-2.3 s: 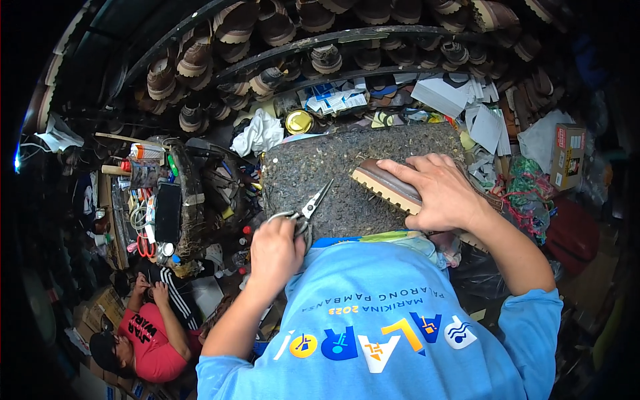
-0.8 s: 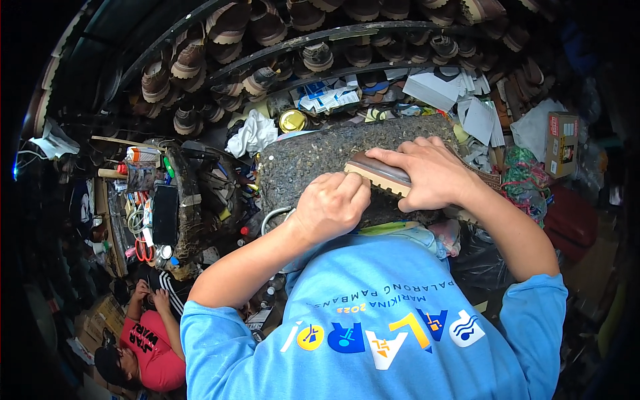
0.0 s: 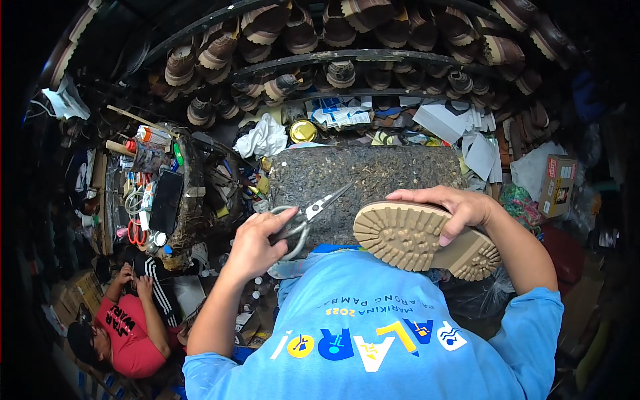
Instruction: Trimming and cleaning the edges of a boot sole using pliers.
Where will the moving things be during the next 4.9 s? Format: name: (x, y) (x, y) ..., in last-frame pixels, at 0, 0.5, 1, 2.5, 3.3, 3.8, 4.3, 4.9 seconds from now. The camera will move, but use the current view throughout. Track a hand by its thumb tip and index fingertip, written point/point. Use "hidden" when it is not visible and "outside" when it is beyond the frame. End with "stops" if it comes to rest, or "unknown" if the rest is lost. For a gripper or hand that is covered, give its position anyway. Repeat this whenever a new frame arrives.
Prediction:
brown leather boot with tan lug sole: (427, 238) (427, 246) (427, 247) (427, 235) (416, 205) (415, 205) (412, 204) (404, 212)
large metal scissors with grey handles: (308, 214) (326, 230) (305, 224) (304, 217) (320, 220) (318, 219) (317, 219) (272, 234)
left hand: (279, 247)/(292, 209) (279, 252)/(316, 215) (259, 247)/(295, 211) (262, 240)/(290, 206) (276, 252)/(301, 209) (271, 247)/(301, 209) (269, 251)/(295, 211) (354, 217)/(355, 207)
right hand: (447, 247)/(387, 200) (451, 255)/(386, 209) (453, 260)/(387, 210) (460, 261)/(407, 197) (436, 246)/(417, 175) (432, 246)/(417, 176) (430, 245)/(414, 176) (422, 247)/(396, 190)

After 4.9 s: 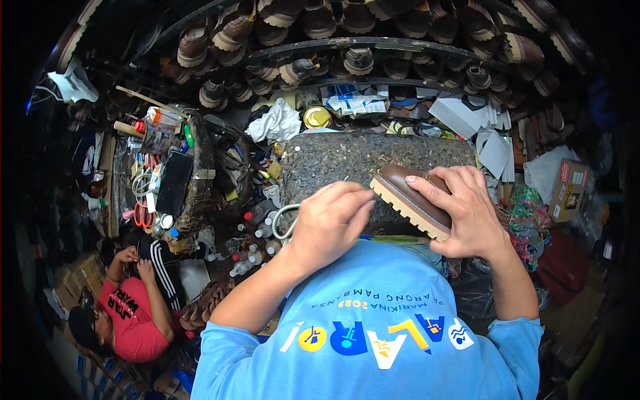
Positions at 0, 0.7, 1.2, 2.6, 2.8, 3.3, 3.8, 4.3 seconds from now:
brown leather boot with tan lug sole: (418, 203) (417, 201) (419, 203) (448, 218) (446, 224) (443, 225) (445, 219) (479, 192)
large metal scissors with grey handles: (284, 220) (284, 220) (284, 220) (314, 197) (341, 205) (332, 206) (341, 212) (335, 193)
left hand: (367, 206)/(369, 196) (339, 190)/(338, 189) (365, 195)/(369, 182) (291, 239)/(304, 192) (299, 244)/(328, 193) (284, 234)/(321, 195) (305, 243)/(338, 198) (306, 227)/(323, 178)
right hand: (434, 240)/(411, 180) (435, 240)/(412, 180) (439, 244)/(416, 177) (477, 241)/(435, 157) (477, 249)/(432, 166) (476, 254)/(434, 171) (479, 254)/(441, 166) (492, 228)/(509, 118)

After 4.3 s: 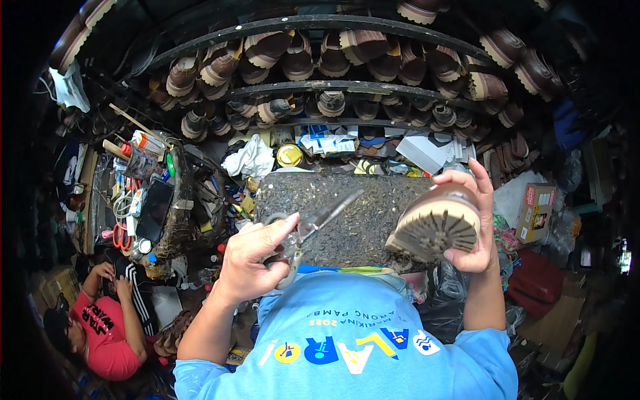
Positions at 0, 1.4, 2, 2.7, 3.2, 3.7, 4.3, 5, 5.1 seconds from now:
brown leather boot with tan lug sole: (435, 226) (421, 229) (423, 212) (426, 209) (423, 208) (407, 226) (412, 213) (420, 210) (421, 210)
large metal scissors with grey handles: (305, 230) (337, 221) (334, 227) (335, 234) (304, 213) (379, 223) (326, 200) (328, 241) (326, 241)
left hand: (278, 259)/(294, 216) (273, 236)/(319, 199) (282, 249)/(317, 208) (279, 259)/(318, 220) (267, 248)/(293, 206) (362, 229)/(355, 196) (317, 237)/(315, 183) (277, 269)/(313, 227) (273, 269)/(311, 226)
right hand: (449, 257)/(464, 158) (444, 253)/(408, 177) (428, 242)/(425, 176) (424, 238)/(432, 180) (420, 236)/(427, 181) (398, 251)/(387, 198) (410, 239)/(408, 188) (418, 241)/(423, 184) unknown

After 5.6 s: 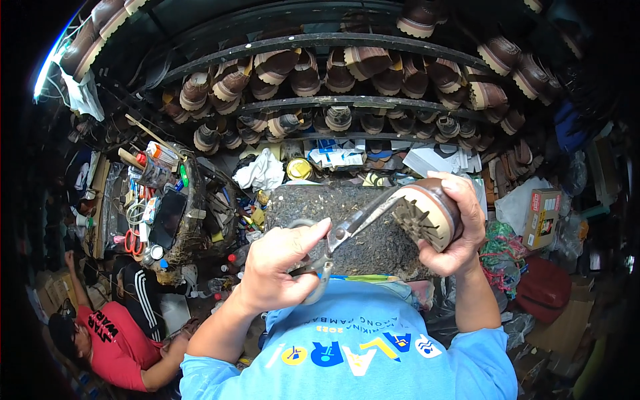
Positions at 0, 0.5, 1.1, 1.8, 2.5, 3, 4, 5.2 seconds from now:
brown leather boot with tan lug sole: (426, 214) (420, 234) (423, 231) (423, 216) (412, 216) (389, 226) (419, 214) (416, 236)
large metal scissors with grey handles: (336, 237) (361, 233) (340, 228) (343, 252) (298, 248) (263, 264) (301, 244) (365, 232)
left hand: (309, 268)/(327, 222) (322, 257)/(355, 214) (303, 258)/(337, 218) (302, 280)/(333, 239) (286, 272)/(289, 253) (355, 249)/(356, 242) (294, 251)/(290, 246) (319, 248)/(358, 215)
right hand: (425, 242)/(437, 187) (438, 261)/(441, 173) (438, 262)/(445, 178) (416, 248)/(441, 201) (403, 259)/(419, 216) (388, 258)/(382, 230) (414, 245)/(437, 208) (436, 261)/(444, 203)

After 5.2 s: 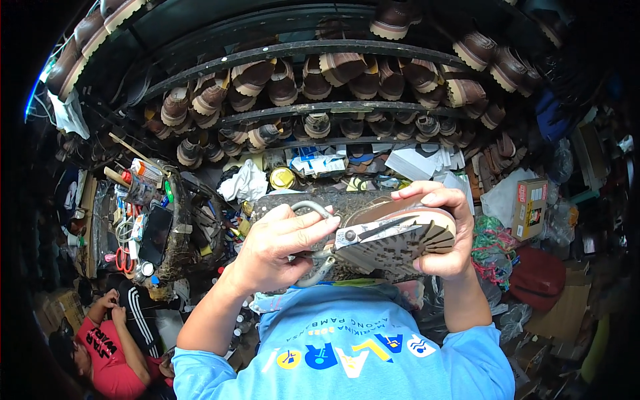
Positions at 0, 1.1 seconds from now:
brown leather boot with tan lug sole: (396, 238) (397, 213)
large metal scissors with grey handles: (345, 238) (332, 264)
left hand: (302, 256)/(337, 221) (287, 291)/(319, 256)
right hand: (419, 261)/(422, 204) (399, 252)/(419, 228)

